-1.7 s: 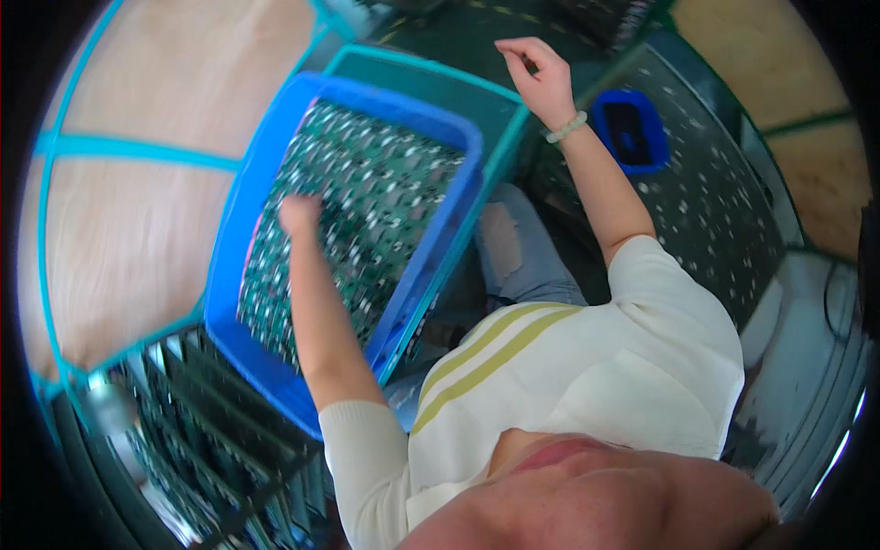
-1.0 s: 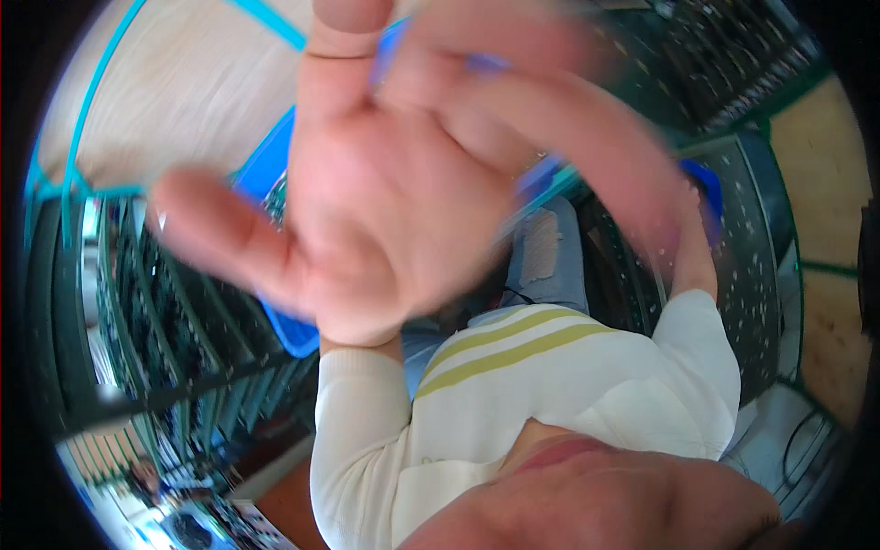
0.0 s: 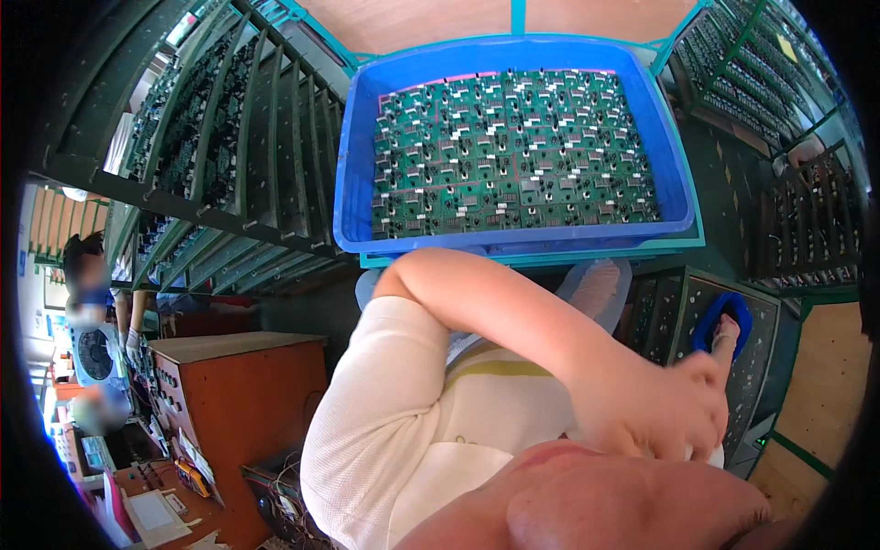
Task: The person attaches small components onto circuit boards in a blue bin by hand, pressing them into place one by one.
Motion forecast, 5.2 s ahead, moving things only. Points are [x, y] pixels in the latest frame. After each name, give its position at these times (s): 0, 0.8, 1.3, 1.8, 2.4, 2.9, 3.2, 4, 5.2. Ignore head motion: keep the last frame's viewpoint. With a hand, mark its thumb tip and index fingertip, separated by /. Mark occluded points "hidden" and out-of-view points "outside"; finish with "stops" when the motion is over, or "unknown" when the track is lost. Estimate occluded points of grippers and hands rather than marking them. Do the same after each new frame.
handful of small black components: hidden [641, 352] hidden hidden [508, 135] stops
left hand: [652, 493]/[669, 471] [643, 393]/[643, 391] [516, 108]/[543, 120] [490, 109]/[514, 106] [514, 108]/[521, 120] [519, 112]/[520, 114] [520, 114]/[518, 116] [511, 106]/[515, 116] [514, 107]/[516, 121]
right hand: [722, 315]/[722, 317] [759, 335]/[759, 332] [645, 103]/[625, 96] [485, 105]/[478, 102] [572, 108]/[571, 103] [569, 112]/[568, 110] [567, 112]/[568, 111] [523, 115]/[524, 111] [523, 119]/[526, 114]

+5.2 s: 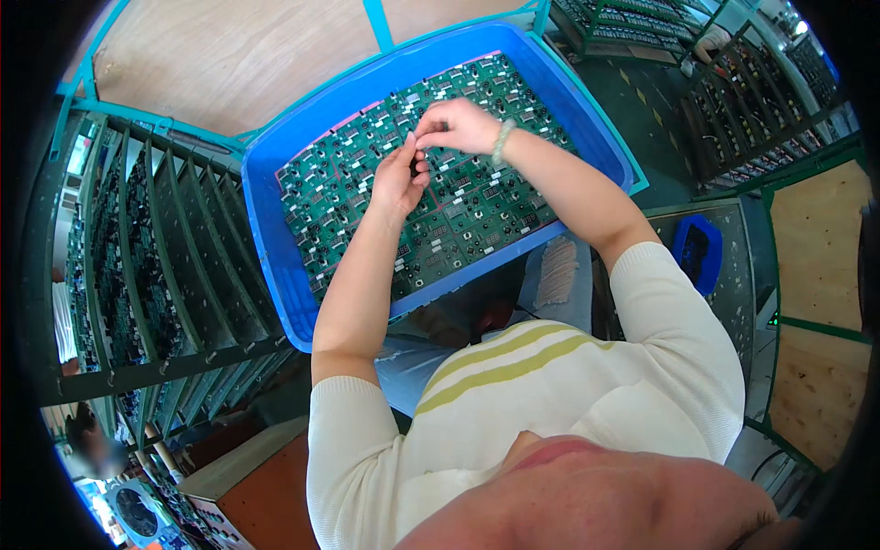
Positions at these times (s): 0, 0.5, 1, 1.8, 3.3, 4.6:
left hand: [411, 135]/[418, 148] [416, 145]/[425, 146] [416, 141]/[421, 140] [406, 136]/[412, 139] [444, 146]/[431, 148] [403, 139]/[412, 137]
right hand: [424, 146]/[425, 138] [498, 99]/[499, 97] [501, 101]/[500, 100] [419, 142]/[418, 138] [490, 102]/[493, 98] [479, 87]/[475, 82]

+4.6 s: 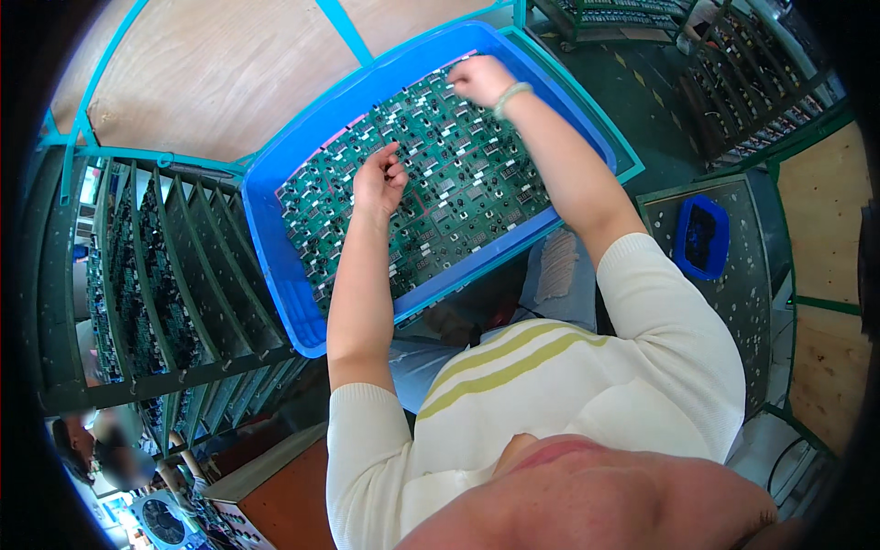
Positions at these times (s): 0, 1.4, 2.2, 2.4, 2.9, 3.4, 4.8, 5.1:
handful of small black components: [386, 173] [390, 167] [406, 170] [409, 169] [412, 170] [429, 175] [437, 177] [447, 175]
left hand: [388, 149]/[397, 146] [384, 137]/[392, 147] [409, 137]/[419, 143] [414, 141]/[421, 142] [419, 138]/[424, 143] [437, 140]/[439, 155] [452, 144]/[454, 154] [457, 145]/[463, 156]
right hand: [457, 89]/[453, 84] [399, 146]/[400, 138] [544, 115]/[542, 116] [542, 117]/[541, 117] [533, 112]/[531, 115] [451, 153]/[448, 144] [460, 157]/[463, 148] [506, 139]/[505, 133]

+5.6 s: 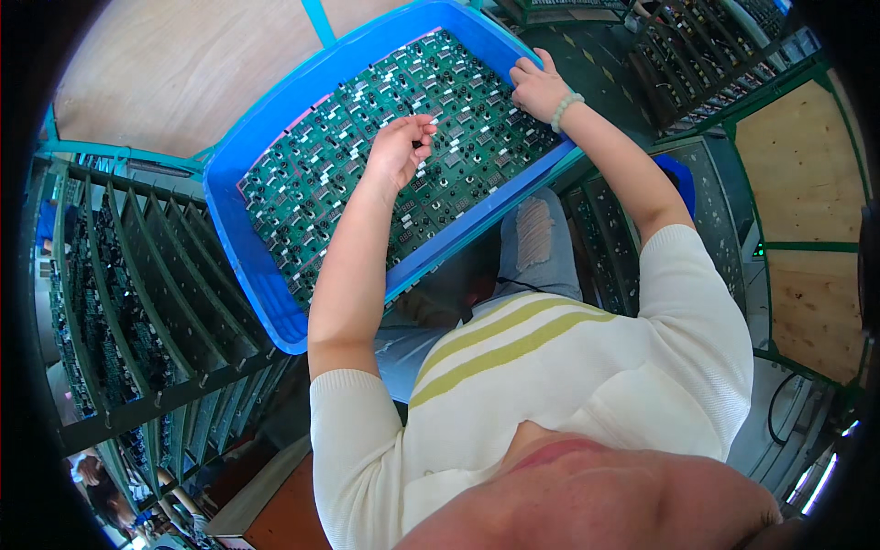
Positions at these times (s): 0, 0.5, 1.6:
right hand: [529, 102]/[528, 103] [508, 101]/[504, 99] [517, 94]/[517, 90]

